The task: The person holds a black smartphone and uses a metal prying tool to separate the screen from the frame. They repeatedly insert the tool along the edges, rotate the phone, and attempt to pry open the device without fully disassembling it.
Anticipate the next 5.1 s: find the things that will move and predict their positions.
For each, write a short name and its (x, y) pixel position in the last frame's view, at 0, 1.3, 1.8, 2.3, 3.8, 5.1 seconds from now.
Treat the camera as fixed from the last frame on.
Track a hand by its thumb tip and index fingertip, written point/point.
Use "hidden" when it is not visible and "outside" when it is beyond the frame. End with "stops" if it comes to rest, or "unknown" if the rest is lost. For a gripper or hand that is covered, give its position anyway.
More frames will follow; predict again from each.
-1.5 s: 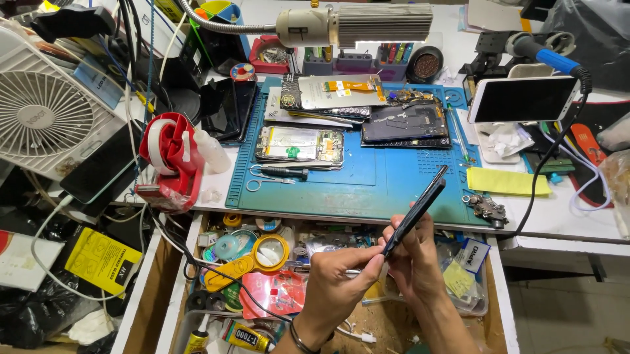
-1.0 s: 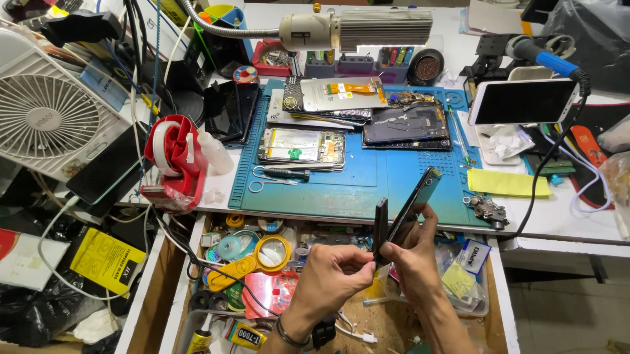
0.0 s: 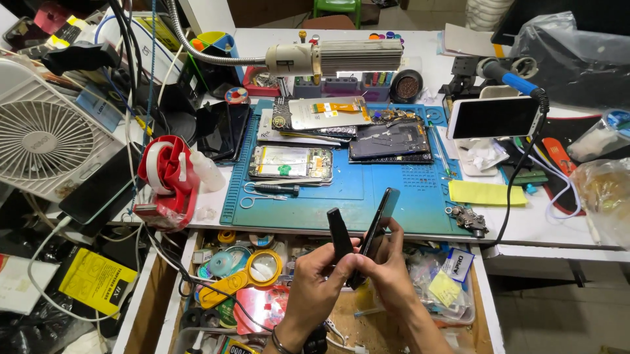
black smartphone: (375, 231) (394, 229) (396, 232) (390, 229) (346, 245) (338, 251)
metal prying tool with dark handle: (340, 236) (332, 206) stops
left hand: (355, 256)/(360, 245) (368, 272)/(377, 246) (363, 272)/(373, 248) (368, 277)/(374, 243) (315, 241)/(357, 248) (305, 233)/(328, 220)
right hand: (356, 258)/(379, 219) (381, 247)/(387, 216) (383, 248)/(384, 216) (379, 250)/(380, 215) (358, 267)/(368, 211) (341, 279)/(359, 230)

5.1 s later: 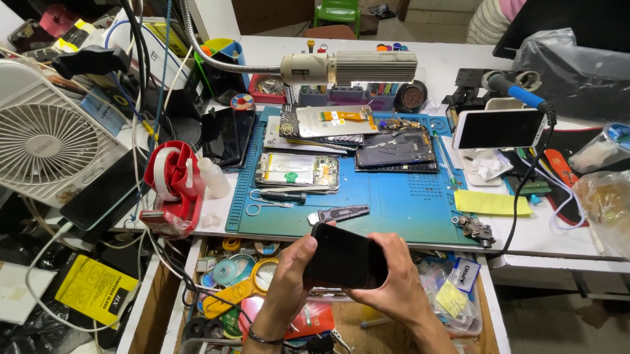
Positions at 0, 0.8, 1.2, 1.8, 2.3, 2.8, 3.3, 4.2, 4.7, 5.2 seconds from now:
black smartphone: (346, 260) (412, 251) (414, 251) (411, 253) (375, 246) (347, 284) (341, 282) (388, 254) (387, 254) (393, 260)
metal prying tool with dark handle: (339, 213) (339, 213) (339, 213) (339, 213) (339, 213) (339, 213) (339, 213) (321, 210) (324, 293) (355, 319)
left hand: (315, 241)/(336, 228) (391, 305)/(394, 270) (388, 297)/(396, 268) (378, 286)/(386, 260) (328, 242)/(352, 245) (321, 245)/(320, 276) (327, 245)/(331, 269) (323, 227)/(312, 226) (363, 280)/(354, 264) (369, 297)/(373, 286)
right hand: (348, 288)/(366, 238) (418, 247)/(432, 207) (415, 248)/(442, 207) (415, 246)/(442, 212) (370, 260)/(394, 210) (343, 315)/(340, 254) (338, 317)/(350, 253) (355, 276)/(403, 243) (360, 269)/(408, 241) (376, 266)/(417, 258)

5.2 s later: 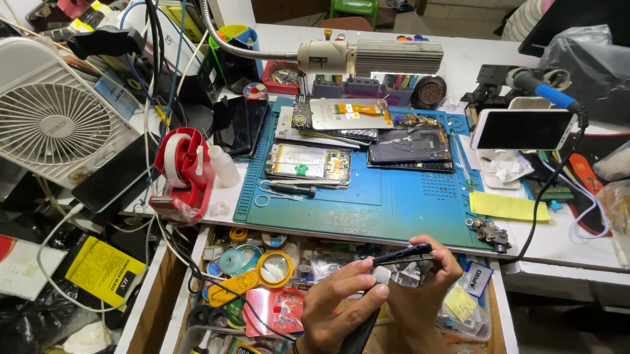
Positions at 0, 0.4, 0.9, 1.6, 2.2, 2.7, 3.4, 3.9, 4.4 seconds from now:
black smartphone: (404, 261) (403, 263) (405, 266) (398, 254) (388, 249) (420, 251) (387, 252) (388, 283) (378, 263)
metal prying tool with dark handle: (364, 320) (364, 319) (363, 319) (367, 297) (336, 281) (343, 219) (368, 314) hidden hidden
left hand: (379, 298)/(385, 287) (376, 317)/(385, 289) (381, 300)/(386, 283) (382, 274)/(380, 257) (361, 265)/(362, 250) (339, 233)/(327, 216) (387, 298)/(381, 223) (373, 308)/(415, 272) (360, 284)/(379, 230)
right hand: (385, 266)/(430, 261) (386, 266)/(431, 263) (381, 268)/(432, 267) (384, 261)/(420, 253) (363, 265)/(412, 244) (422, 250)/(434, 228) (386, 277)/(377, 225) (420, 250)/(358, 256) (397, 261)/(365, 244)

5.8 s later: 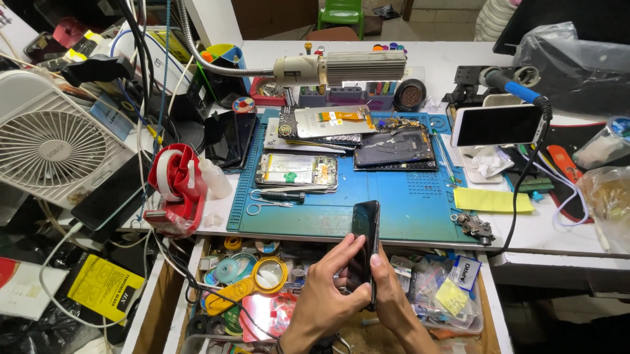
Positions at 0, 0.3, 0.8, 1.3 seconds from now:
black smartphone: (364, 251) (377, 249) (377, 301) (368, 263)
left hand: (367, 285)/(365, 236) (355, 280)/(364, 237) (353, 319)/(367, 262) (377, 295)/(378, 262)
right hand: (374, 254)/(354, 232) (396, 240)/(353, 241) (370, 260)/(351, 278) (382, 269)/(388, 227)

